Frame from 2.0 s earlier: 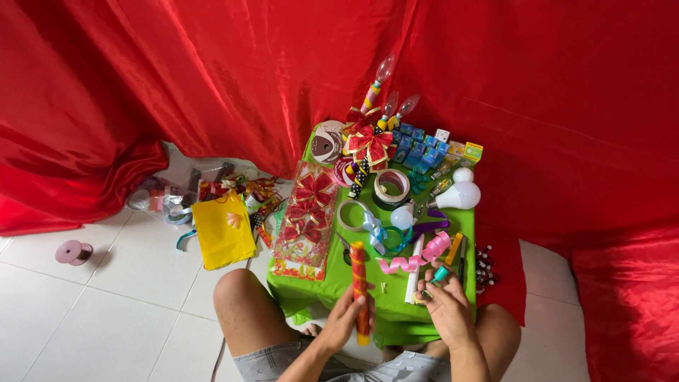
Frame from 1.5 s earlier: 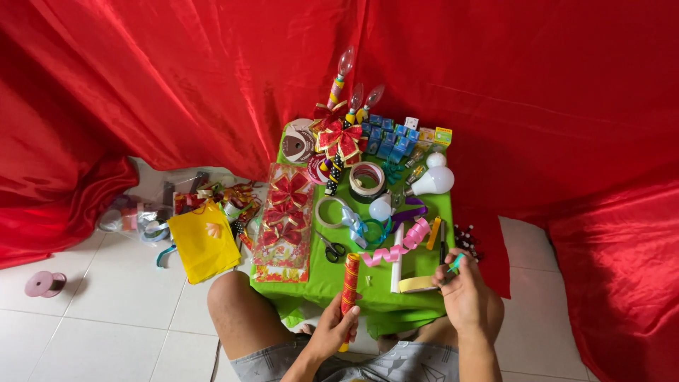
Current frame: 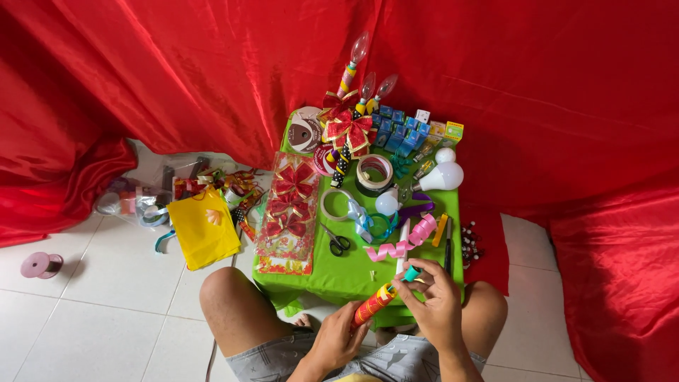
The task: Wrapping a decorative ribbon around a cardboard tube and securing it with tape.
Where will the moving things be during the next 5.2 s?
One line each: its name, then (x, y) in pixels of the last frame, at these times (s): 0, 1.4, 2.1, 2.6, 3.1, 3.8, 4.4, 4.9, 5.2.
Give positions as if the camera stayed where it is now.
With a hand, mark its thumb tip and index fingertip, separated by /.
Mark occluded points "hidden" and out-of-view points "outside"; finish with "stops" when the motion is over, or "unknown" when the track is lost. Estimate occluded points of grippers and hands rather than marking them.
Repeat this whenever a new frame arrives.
small teal bulb socket: (411, 274) (395, 309) (398, 283) (397, 278) (396, 278) (397, 280) (402, 283) (407, 282) (410, 285)
left hand: (368, 324)/(365, 308) (367, 324)/(364, 306) (371, 328)/(369, 315) (368, 327)/(369, 314) (367, 327)/(367, 317) (367, 328)/(366, 317) (368, 328)/(366, 318) (372, 334)/(368, 325) (373, 333)/(372, 325)
right hand: (395, 288)/(408, 264) (393, 318)/(405, 297) (402, 295)/(401, 273) (401, 289)/(399, 269) (398, 287)/(395, 269) (399, 296)/(394, 270) (395, 298)/(401, 277) (397, 293)/(405, 278) (402, 295)/(410, 280)

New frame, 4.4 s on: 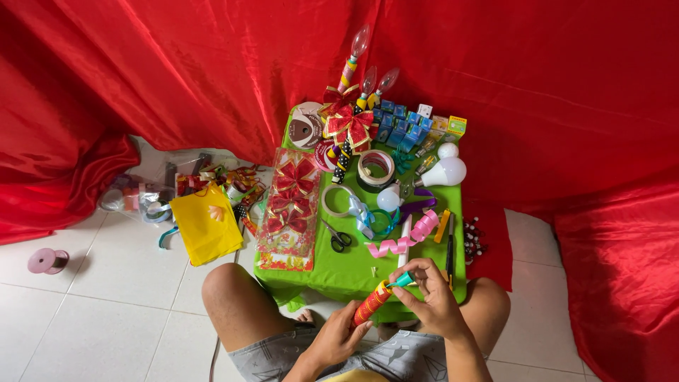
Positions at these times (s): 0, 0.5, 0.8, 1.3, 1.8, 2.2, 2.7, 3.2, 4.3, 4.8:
red and gold wrapped tube: (366, 310) (371, 313) (373, 314) (375, 314) (373, 312) (372, 312) (371, 308) (371, 307) (357, 288) (343, 282)
small teal bulb socket: (403, 279) (408, 279) (411, 281) (412, 285) (405, 280) (398, 285) (393, 276) (390, 272) (367, 249) (348, 247)
left hand: (370, 324)/(368, 314) (373, 330)/(370, 321) (375, 329)/(373, 321) (376, 330)/(373, 321) (375, 328)/(368, 323) (375, 327)/(369, 321) (376, 324)/(376, 317) (376, 323)/(377, 319) (364, 300)/(368, 293) (349, 299)/(352, 293)
right hand: (396, 294)/(402, 273) (398, 290)/(406, 275) (403, 291)/(411, 277) (403, 297)/(414, 281) (408, 287)/(405, 274) (400, 294)/(395, 279) (387, 302)/(389, 265) (380, 301)/(385, 264) (382, 255)/(395, 208) (402, 187)/(416, 186)

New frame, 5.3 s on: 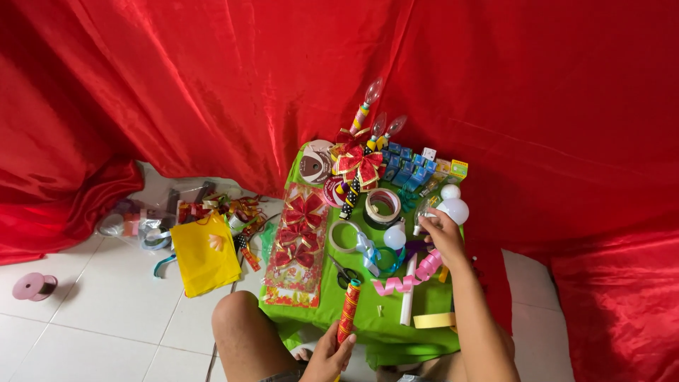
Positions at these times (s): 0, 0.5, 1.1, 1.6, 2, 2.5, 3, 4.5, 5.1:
red and gold wrapped tube: (346, 323) (367, 335) (378, 337) (379, 345) (376, 344) (369, 333) (372, 340) (379, 340) (378, 340)
small teal bulb socket: (355, 283) (383, 300) (395, 303) (396, 311) (393, 311) (390, 304) (394, 308) stops
clear candle-shaped light bulb: (425, 215) (403, 275) (416, 285) (420, 289) (415, 291) (413, 289) (411, 291) (418, 294) (417, 293)
left hand: (353, 337)/(356, 328) (371, 353)/(371, 353) (381, 359)/(385, 350) (384, 363)/(387, 358) (382, 363)/(382, 359) (372, 350)/(368, 340) (376, 358)/(372, 350) (381, 361)/(380, 349) (380, 359)/(378, 353)
right hand: (423, 220)/(425, 210) (404, 286)/(408, 256) (405, 298)/(415, 260) (414, 288)/(413, 263) (413, 284)/(409, 265) (426, 287)/(416, 257) (419, 293)/(415, 259) (425, 293)/(417, 264) (427, 289)/(419, 264)

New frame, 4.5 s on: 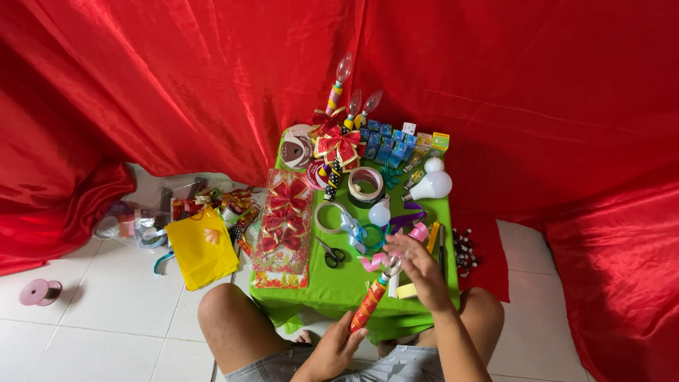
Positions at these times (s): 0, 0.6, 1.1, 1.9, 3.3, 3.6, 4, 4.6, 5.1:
red and gold wrapped tube: (364, 312) (363, 311) (359, 306) (363, 282) (277, 252) (294, 253) (321, 262) (342, 258) (338, 255)
small teal bulb socket: (383, 280) (381, 280) (379, 277) (394, 216) (291, 226) (318, 219) (324, 226) (330, 221) (329, 221)
clear candle-shaped light bulb: (394, 263) (392, 263) (390, 260) (403, 194) (277, 207) (310, 202) (317, 212) (325, 211) (324, 211)
left hand: (366, 332)/(366, 321) (365, 330)/(364, 325) (362, 324)/(355, 324) (355, 280)/(375, 272) (331, 277)/(325, 261) (345, 281)/(342, 261) (319, 275)/(317, 271) (266, 292)/(261, 282) (266, 266)/(255, 255)
right hand: (402, 262)/(395, 236) (404, 258)/(396, 235) (394, 256)/(394, 240) (386, 249)/(383, 232) (334, 246)/(335, 226) (337, 255)/(340, 238) (338, 254)/(343, 239) (341, 247)/(346, 234) (342, 278)/(340, 267)

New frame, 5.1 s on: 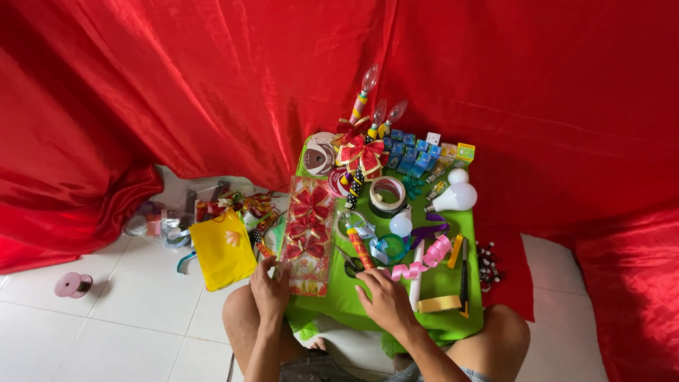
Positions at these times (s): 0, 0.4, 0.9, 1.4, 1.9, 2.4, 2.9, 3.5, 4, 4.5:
card of red bows: (308, 236) (285, 229) (298, 251) (379, 267) (345, 281) (338, 257) (327, 257) (321, 260) stops
clear plastic sleeve: (308, 236) (285, 229) (298, 251) (379, 267) (345, 281) (338, 257) (327, 257) (321, 260) stops
left hand: (286, 271)/(275, 260) (257, 264)/(250, 258) (222, 290)/(211, 283) (294, 281)/(285, 260) (326, 292)/(332, 274) (322, 268)/(326, 256) (315, 273)/(315, 255) (300, 269)/(302, 253) stops
right hand: (361, 287)/(360, 275) (366, 299)/(362, 288) (375, 299)/(373, 269) (408, 297)/(400, 296) (392, 297)/(384, 270) (399, 303)/(394, 283) (399, 306)/(399, 297) (387, 325)/(389, 323) (380, 318)/(374, 313) (373, 324)/(375, 307)

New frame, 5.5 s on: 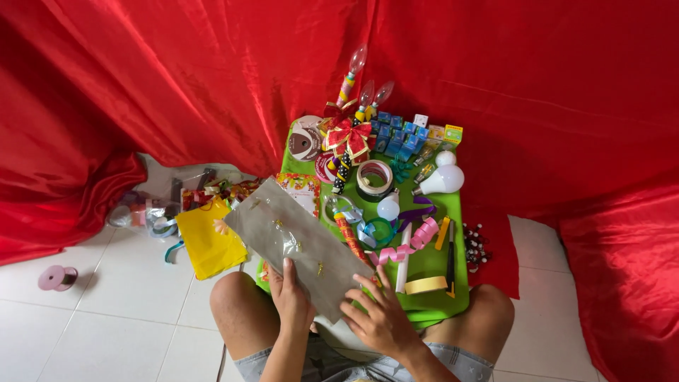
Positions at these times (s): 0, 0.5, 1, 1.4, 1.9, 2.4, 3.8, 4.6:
card of red bows: (300, 249) (297, 252) (286, 255) (292, 255) (325, 282) (411, 260) (434, 258) (349, 245)
clear plastic sleeve: (300, 249) (298, 252) (287, 256) (288, 253) (250, 258) (129, 248) (293, 224) (288, 225)
left hand: (288, 262)/(281, 244) (280, 264)/(281, 254) (288, 290)/(283, 271) (285, 280)/(279, 261) (230, 270)/(219, 252) (188, 262)/(158, 247) (324, 233)/(304, 214) (339, 272)/(351, 268)
right hand: (346, 316)/(344, 305) (349, 324)/(345, 316) (361, 306)/(359, 291) (364, 306)/(361, 295) (401, 305)/(393, 290) (490, 299)/(480, 279) (501, 302)/(493, 280) (368, 323)/(360, 307)

